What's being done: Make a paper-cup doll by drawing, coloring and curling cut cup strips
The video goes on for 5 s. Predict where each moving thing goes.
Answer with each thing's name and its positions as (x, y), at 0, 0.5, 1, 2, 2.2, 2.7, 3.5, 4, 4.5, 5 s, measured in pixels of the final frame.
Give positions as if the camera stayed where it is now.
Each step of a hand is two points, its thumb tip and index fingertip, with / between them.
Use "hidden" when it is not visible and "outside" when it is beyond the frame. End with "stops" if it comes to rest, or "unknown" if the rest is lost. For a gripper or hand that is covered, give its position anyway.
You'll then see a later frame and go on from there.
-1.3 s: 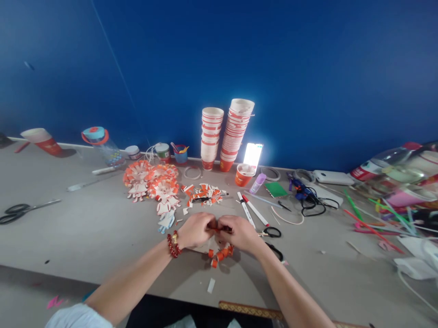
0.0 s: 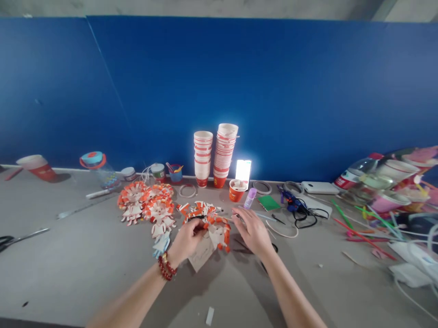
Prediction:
orange and white paper-cup doll: (211, 240) (212, 231) (216, 237) (221, 255) (221, 253) (219, 246) (216, 245) (214, 253) (216, 249) (221, 236)
left hand: (207, 228)/(208, 230) (205, 224)/(205, 218) (212, 229)/(212, 228) (222, 246)/(219, 246) (223, 247)/(221, 243) (219, 238)/(217, 234) (205, 219)/(202, 218) (200, 215)/(199, 212) (197, 214)/(200, 206) (206, 224)/(203, 213)
right hand: (234, 219)/(230, 211) (217, 229)/(221, 213) (217, 229)/(221, 218) (231, 218)/(226, 217) (226, 227)/(227, 210) (228, 222)/(230, 205) (214, 234)/(216, 236) (210, 240)/(211, 241) (213, 235)/(215, 238) (221, 227)/(218, 225)

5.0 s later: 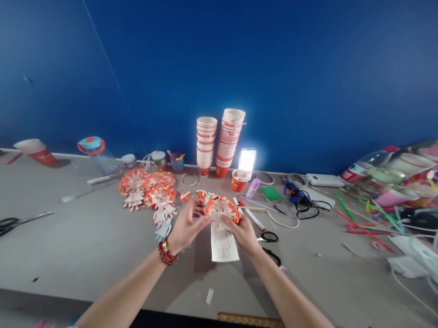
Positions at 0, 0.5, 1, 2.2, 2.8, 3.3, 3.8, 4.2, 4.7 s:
orange and white paper-cup doll: (222, 224) (217, 232) (216, 234) (219, 235) (219, 238) (216, 231) (218, 224) (213, 221) (212, 219)
left hand: (207, 213)/(204, 202) (209, 210)/(206, 213) (205, 206)/(205, 213) (217, 220)/(212, 222) (218, 222)/(211, 228) (212, 215)/(213, 211) (217, 219)/(216, 216) (213, 215)/(211, 213) (213, 214)/(212, 213)
right hand: (222, 216)/(220, 214) (216, 220)/(216, 219) (215, 224)/(211, 221) (218, 222)/(219, 219) (224, 212)/(224, 216) (218, 224)/(219, 215) (221, 217)/(221, 212) (219, 220)/(219, 211) (225, 214)/(224, 216)

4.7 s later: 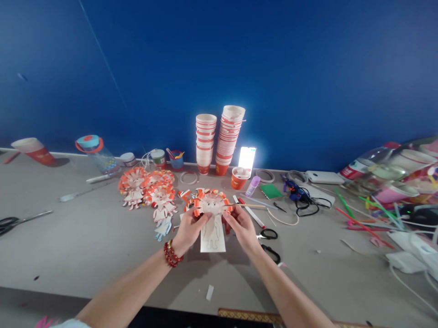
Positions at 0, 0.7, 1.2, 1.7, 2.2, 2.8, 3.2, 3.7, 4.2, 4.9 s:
orange and white paper-cup doll: (212, 218) (215, 221) (211, 218) (217, 236) stops
white marker with red end: (254, 216) (254, 216) (254, 216) (252, 209) (246, 231) (246, 233) (269, 215) (235, 224) (230, 224) (228, 225)
red marker cap: (242, 200) (242, 200) (242, 200) (243, 203) (223, 234) (217, 248) (197, 250) (208, 246) stops
left hand: (213, 212)/(212, 212) (213, 217)/(213, 214) (211, 215)/(208, 218) (214, 231)/(210, 231) (222, 247)/(220, 232) (219, 241)/(213, 259) (202, 256)/(200, 263) (211, 249)/(215, 246) (212, 251)/(212, 248) (212, 252)/(211, 248)
right hand: (225, 212)/(224, 214) (219, 216)/(219, 215) (225, 219)/(228, 221) (260, 215)/(260, 216) (251, 226)/(251, 229) (218, 229)/(218, 243) (256, 211)/(257, 222) (225, 225)/(224, 229) (223, 226)/(223, 231) (222, 227)/(222, 233)

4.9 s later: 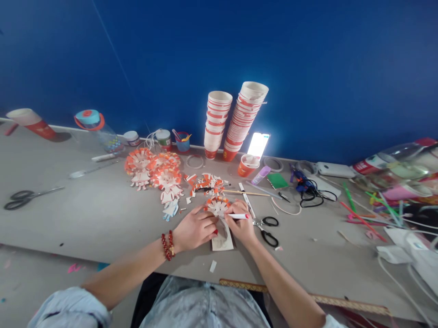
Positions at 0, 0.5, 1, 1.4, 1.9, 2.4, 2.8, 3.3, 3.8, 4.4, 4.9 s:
white marker with red end: (237, 216) (240, 216) (236, 219) (235, 220) (236, 220) (249, 219) (247, 215) (240, 226) (233, 236) (229, 219) (263, 206)
red marker cap: (215, 232) (215, 233) (216, 232) (215, 232) (215, 233) (215, 232) (214, 229) (213, 225) (215, 219) (217, 211) (255, 198)
left hand: (217, 234)/(216, 231) (217, 234)/(215, 231) (217, 234)/(215, 231) (217, 234)/(217, 231) (217, 234)/(217, 230) (217, 234)/(217, 229) (214, 226)/(216, 223) (215, 225)/(220, 222) (218, 239)/(214, 240) (161, 166)/(162, 163) (114, 126)/(90, 123)
right hand: (228, 214)/(227, 219) (230, 213)/(229, 217) (228, 217)/(225, 218) (228, 218)/(226, 220) (229, 218)/(226, 220) (236, 213)/(234, 216) (237, 210)/(235, 214) (228, 223)/(225, 225) (234, 226)/(227, 226) (238, 222)/(228, 214) (269, 215)/(266, 208)

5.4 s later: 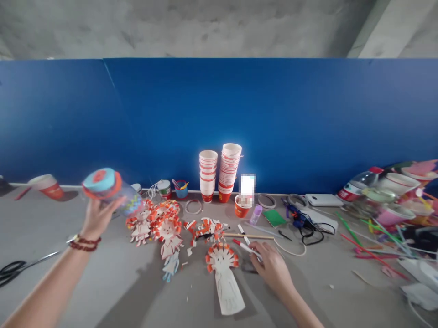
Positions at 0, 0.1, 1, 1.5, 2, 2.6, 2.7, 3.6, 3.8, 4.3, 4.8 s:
white marker with red end: (249, 250) (239, 247) (242, 266) (244, 282) stops
red marker cap: (237, 241) (231, 240) (242, 269) (252, 295) stops
clear plastic water bottle: (121, 198) (142, 231) outside (206, 280) (205, 293) outside (206, 322) (203, 321) (193, 312) (191, 303) (192, 301)
blue and orange bottle lid with straw: (102, 183) (128, 211) outside (228, 264) (228, 279) (247, 306) (244, 298) (267, 282) (306, 248) (340, 288) (319, 282)
left hand: (127, 195)/(119, 188) (146, 229)/(144, 214) outside/(237, 297) (217, 300)/(218, 245) (214, 319)/(222, 258) outside/(229, 304) outside/(227, 289) outside/(227, 300) outside/(216, 286) (193, 319)/(206, 272) (193, 320)/(204, 271)
right hand: (252, 252)/(248, 251) (248, 251)/(246, 248) outside/(221, 323) (231, 291)/(213, 235) (231, 318)/(211, 259) outside/(218, 255) outside/(221, 265) outside/(238, 258) (305, 249)/(281, 231) (353, 291)/(340, 271) (310, 287)/(318, 274)

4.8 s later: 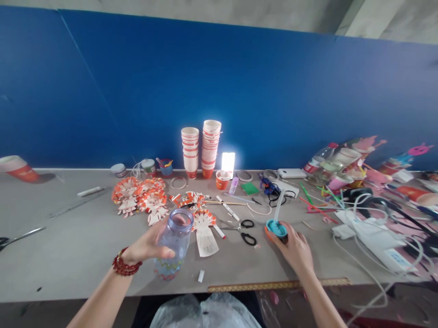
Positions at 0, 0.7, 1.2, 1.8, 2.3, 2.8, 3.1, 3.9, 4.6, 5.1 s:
white marker with red end: (218, 231) (218, 231) (218, 228) (232, 223) (232, 224) (214, 192) (208, 191) stops
red marker cap: (223, 237) (223, 237) hidden hidden (247, 226) (226, 192) (219, 190) (215, 192) stops
clear plastic water bottle: (174, 243) (171, 234) (165, 232) (166, 234) (149, 224) (167, 194) (176, 191) (181, 192) stops
left hand: (173, 253)/(184, 223) (174, 243)/(179, 215) (169, 247)/(168, 216) (171, 248)/(167, 216) (152, 237)/(151, 207) (169, 205)/(168, 183) (175, 201)/(177, 181) (180, 201)/(184, 183) stops
right hand: (270, 233)/(277, 225) (239, 218)/(238, 219) (221, 228)/(223, 227) (242, 233)/(242, 233) (241, 225)/(242, 224) (219, 191)/(219, 192) (212, 188)/(214, 192) (209, 192)/(210, 193) (207, 194)/(207, 195) (206, 193)/(206, 195)

